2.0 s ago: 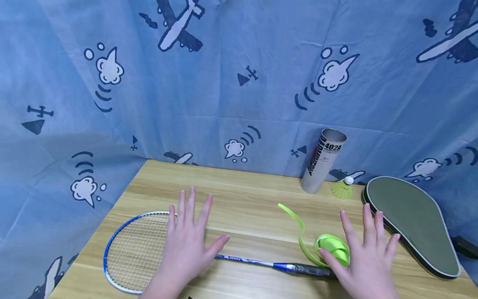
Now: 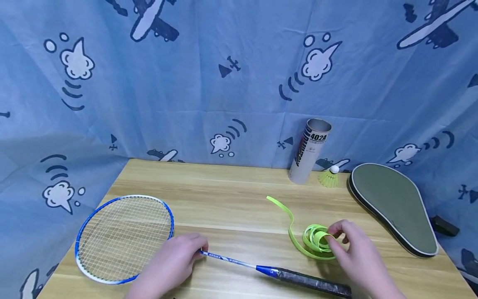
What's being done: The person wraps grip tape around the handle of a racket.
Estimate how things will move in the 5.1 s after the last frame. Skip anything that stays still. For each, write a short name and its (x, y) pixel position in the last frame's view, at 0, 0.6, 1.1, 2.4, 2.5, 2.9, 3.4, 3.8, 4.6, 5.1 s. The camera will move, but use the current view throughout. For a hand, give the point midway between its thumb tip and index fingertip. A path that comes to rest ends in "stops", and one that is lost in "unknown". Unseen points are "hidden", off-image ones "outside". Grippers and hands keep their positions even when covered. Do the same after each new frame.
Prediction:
blue and white badminton racket: (209, 254) (196, 245) (197, 216) (200, 195) (200, 194) (203, 197) (202, 197) (202, 197) (223, 192) (182, 191)
neon green grip tape: (317, 239) (324, 239) (314, 247) (291, 234) (289, 229) (287, 220) (284, 214) (284, 213) (292, 212) (289, 212)
left hand: (213, 254) (198, 243) (198, 216) (200, 197) (200, 197) (202, 198) (200, 199) (202, 198) (230, 192) (253, 189)
right hand: (336, 236) (348, 229) (326, 232) (289, 220) (287, 213) (289, 194) (291, 190) (291, 192) (302, 187) (300, 186)

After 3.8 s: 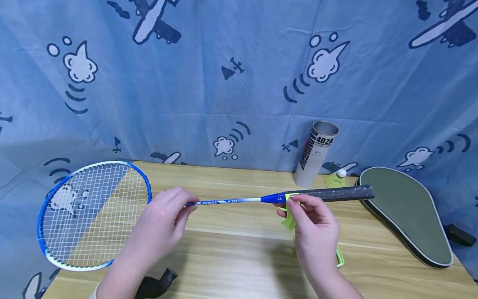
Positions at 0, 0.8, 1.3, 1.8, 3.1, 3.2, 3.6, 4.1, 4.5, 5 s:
blue and white badminton racket: (205, 203) (228, 198) (185, 197) (207, 194) (185, 204) (185, 205) (183, 209) (187, 211) (184, 212) (182, 211)
neon green grip tape: (290, 219) (299, 219) (297, 218) (297, 216) (278, 207) (278, 207) (275, 212) (279, 209) (275, 216) (273, 215)
left hand: (205, 204) (233, 198) (257, 195) (281, 191) (263, 201) (264, 203) (267, 208) (270, 206) (275, 211) (267, 209)
right hand: (297, 198) (309, 193) (307, 192) (307, 191) (286, 210) (285, 206) (280, 209) stops

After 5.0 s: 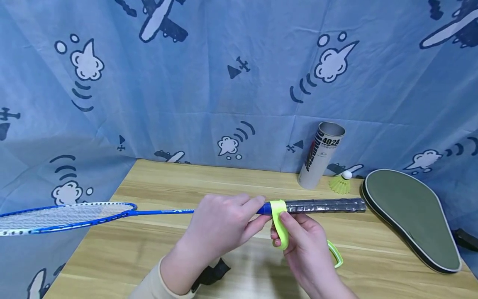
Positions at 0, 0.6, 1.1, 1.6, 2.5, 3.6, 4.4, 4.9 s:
blue and white badminton racket: (187, 211) (187, 215) (185, 219) (189, 217) (186, 216) (182, 219) (182, 202) (217, 195)
neon green grip tape: (278, 217) (276, 216) (276, 214) (286, 213) (283, 212) (282, 214) (289, 212) (300, 208)
left hand: (273, 210) (270, 211) (269, 216) (275, 213) (268, 207) (269, 209) (253, 204) (220, 188)
right hand: (286, 213) (282, 219) (282, 219) (291, 218) (286, 220) (285, 222) (294, 208) (304, 199)

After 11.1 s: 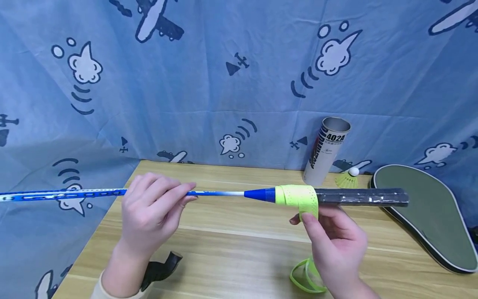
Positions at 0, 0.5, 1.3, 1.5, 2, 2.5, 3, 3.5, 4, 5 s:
blue and white badminton racket: (199, 194) (198, 196) (198, 193) (196, 192) (196, 197) (194, 189) (190, 193) stops
left hand: (203, 189) (199, 191) (197, 190) (196, 191) (199, 193) (197, 184) (194, 188) stops

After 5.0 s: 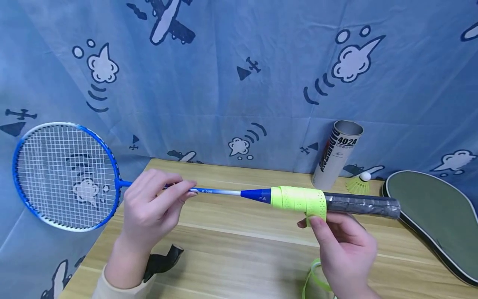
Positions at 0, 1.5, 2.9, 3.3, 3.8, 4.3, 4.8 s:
blue and white badminton racket: (199, 190) (200, 193) (197, 208) (201, 200) (201, 202) (201, 197) (200, 202)
neon green grip tape: (302, 201) (303, 201) (304, 211) (303, 202) stops
left hand: (203, 188) (203, 190) (203, 205) (205, 197) stops
right hand: (319, 217) (322, 213) (325, 224) (326, 219) stops

